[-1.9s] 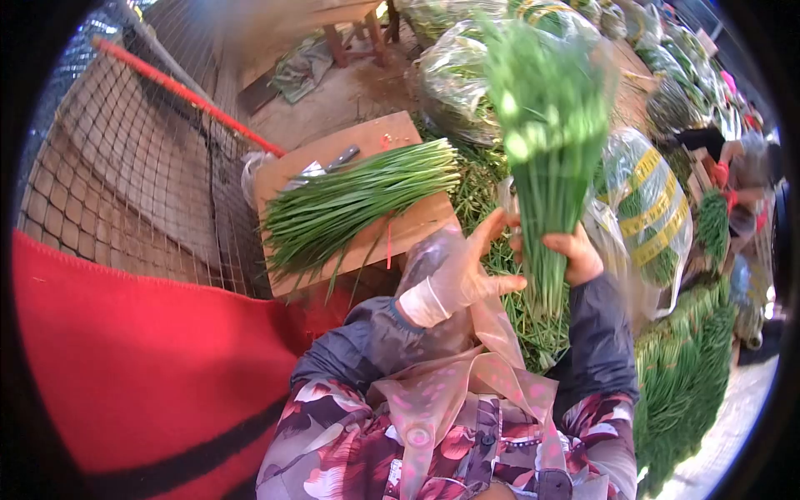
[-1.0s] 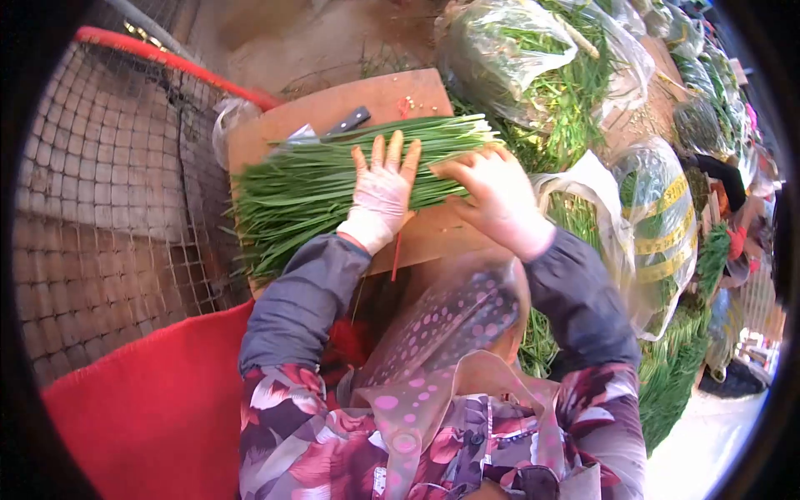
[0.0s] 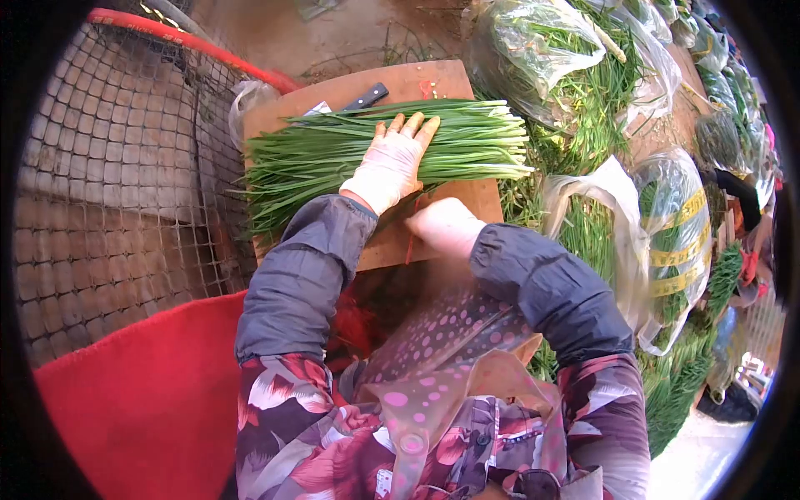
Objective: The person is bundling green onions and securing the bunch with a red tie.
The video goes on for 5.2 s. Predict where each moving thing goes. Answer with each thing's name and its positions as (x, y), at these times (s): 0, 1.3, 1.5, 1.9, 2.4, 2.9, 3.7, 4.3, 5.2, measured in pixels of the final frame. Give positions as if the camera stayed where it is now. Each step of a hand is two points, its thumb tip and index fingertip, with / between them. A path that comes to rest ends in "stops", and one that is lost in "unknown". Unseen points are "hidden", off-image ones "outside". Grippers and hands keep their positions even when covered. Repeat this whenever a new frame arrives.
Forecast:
open white plastic bag: (602, 212) (602, 212) (602, 212) (602, 212) (602, 212) (602, 212) (607, 215) (615, 219) (625, 231)
left hand: (418, 182)/(433, 117) (447, 211)/(448, 144) (449, 207)/(449, 144) (447, 206)/(446, 146) (445, 218)/(449, 148) (469, 224)/(484, 161) (577, 209)/(577, 193) (600, 227)/(600, 205) (662, 196)/(662, 189)
right hand: (422, 231)/(416, 226) (501, 192)/(492, 184) (520, 106)/(513, 90) (496, 118)/(499, 114) (591, 169)/(581, 172) (594, 302)/(602, 287) (610, 289)/(626, 279) (608, 267)/(630, 267) (595, 271)/(615, 259)

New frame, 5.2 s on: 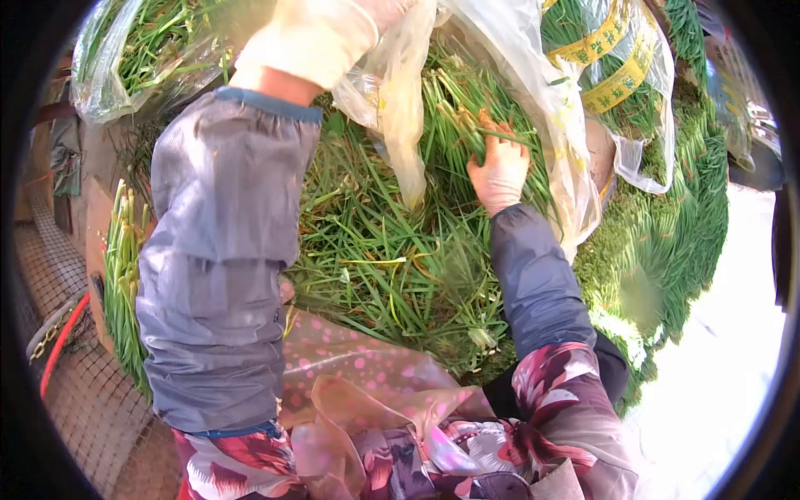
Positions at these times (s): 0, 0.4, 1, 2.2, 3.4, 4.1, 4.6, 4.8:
open white plastic bag: (481, 56) (522, 111) stops
bunch of long green onions: (481, 125) (485, 118) (463, 170) (422, 184) hidden (497, 465) (480, 449) (477, 457)
left hand: outside outside (413, 121)/(426, 118) (411, 154)/(392, 139) unknown
right hand: (466, 158)/(485, 118) (466, 137)/(489, 103) (463, 189)/(473, 155) (422, 131)/(410, 100) (562, 198)/(561, 151) (466, 463)/(457, 451) (451, 473)/(449, 457) (457, 476)/(454, 460)

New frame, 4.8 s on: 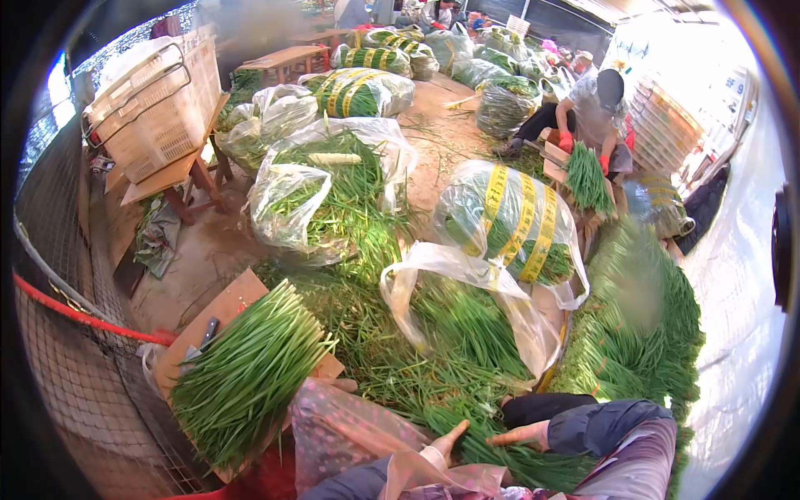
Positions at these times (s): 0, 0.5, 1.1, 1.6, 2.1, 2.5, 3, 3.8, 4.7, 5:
bunch of long green onions: (500, 452) (490, 417) (453, 375) (430, 373) (453, 382) (470, 373) (482, 356) (399, 424) (381, 417) (367, 436)
left hand: (471, 419)/(480, 434) (456, 395)/(448, 375) (456, 404)/(464, 395) (452, 396)/(454, 390) (448, 411)/(432, 374) (418, 365)/(421, 352) (469, 424)/(442, 377) (366, 493)/(360, 468) (356, 487)/(346, 454) (348, 482)/(334, 452)
right hand: (487, 457)/(482, 458) (490, 437)/(477, 416) (452, 414)/(451, 398) (491, 393)/(474, 372) (472, 366)/(446, 363) (497, 362)/(459, 352) (484, 356)/(467, 350) (537, 318)/(530, 311) (418, 379)/(406, 362) (472, 363)/(460, 363)

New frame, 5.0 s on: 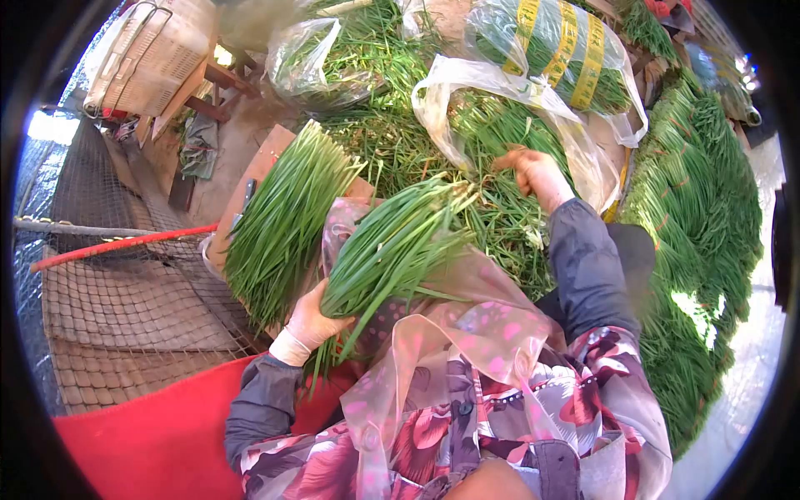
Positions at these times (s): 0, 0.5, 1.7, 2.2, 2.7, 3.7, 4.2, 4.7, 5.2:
bunch of long green onions: (381, 256) (379, 258) (365, 298) (356, 297) (346, 300) (366, 294) (383, 294) (374, 252) (372, 240)
left hand: (359, 312)/(348, 279) (351, 319)/(337, 280) (322, 318)/(341, 284) (315, 320)/(324, 278) (308, 313)/(325, 278) (310, 325)/(321, 290) (324, 327)/(324, 298) (351, 332)/(352, 321) (362, 324)/(364, 316)
right hand: (496, 165)/(487, 170) (532, 154)/(523, 149) (458, 265)/(453, 239) (497, 219)/(504, 213) (417, 204)/(412, 204) (468, 219)/(457, 176) (484, 244)/(470, 246) (481, 179)/(470, 179) (448, 197)/(440, 187)

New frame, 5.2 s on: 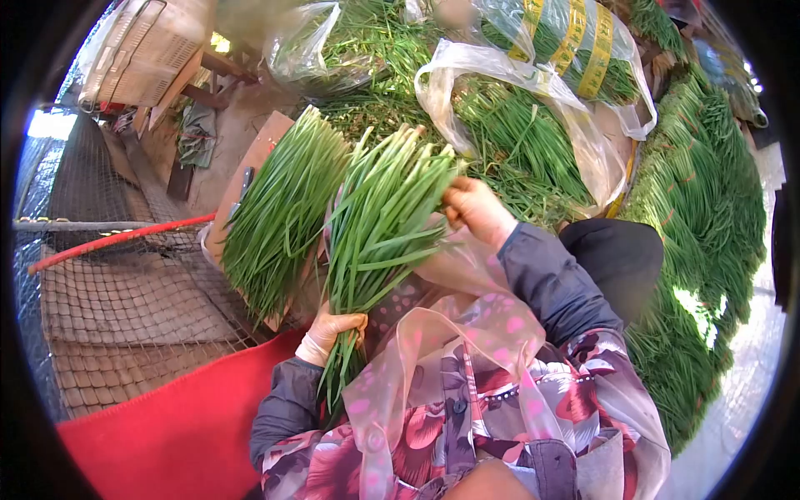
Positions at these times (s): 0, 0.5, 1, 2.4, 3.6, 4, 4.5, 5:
bunch of long green onions: (375, 231) (376, 235) (380, 240) (371, 227) (356, 244) (361, 245) (368, 239) (370, 242)
left hand: (364, 319)/(366, 310) (373, 321)/(372, 299) (379, 315)/(372, 292) (359, 319)/(364, 322) (346, 327)/(349, 331) (357, 325)/(356, 312) (364, 319)/(366, 314) (371, 324)/(371, 307)
right hand: (455, 188)/(446, 177) (445, 195)/(451, 171) (451, 174)/(464, 176) (485, 174)/(483, 158) (476, 198)/(477, 194) (453, 222)/(449, 208) (512, 160)/(502, 157) (525, 196)/(515, 188)

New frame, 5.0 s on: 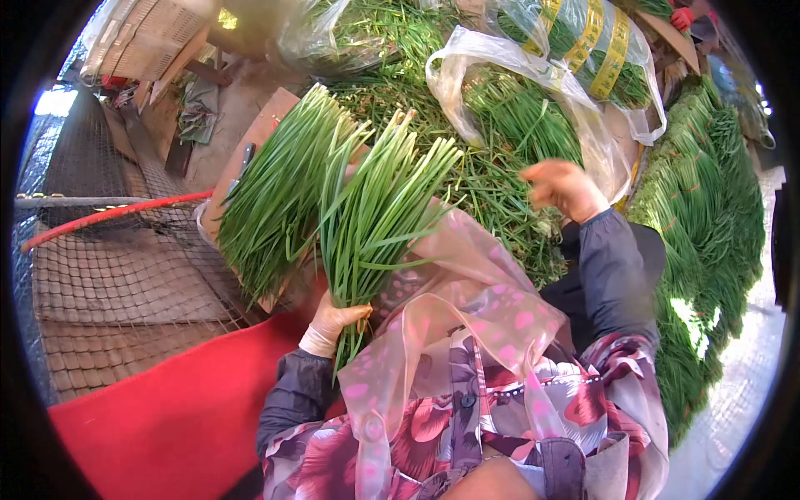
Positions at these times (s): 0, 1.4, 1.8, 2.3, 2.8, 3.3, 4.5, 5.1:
bunch of long green onions: (372, 225) (376, 233) (381, 193) (455, 118) (539, 111) (520, 235) (508, 245) (502, 246)
left hand: (369, 310)/(369, 292) (375, 308)/(367, 276) (382, 271)/(371, 233) (451, 192)/(431, 138) (496, 225)/(515, 153) (466, 148)/(498, 123) (478, 176)/(479, 126) (479, 178)/(482, 135)
right hand: (535, 188)/(524, 179) (488, 173)/(489, 169) (473, 265)/(467, 273) (579, 153)/(500, 125) (555, 117)/(514, 102) (547, 241)/(513, 218) (494, 176)/(497, 169) (557, 132)/(548, 100)

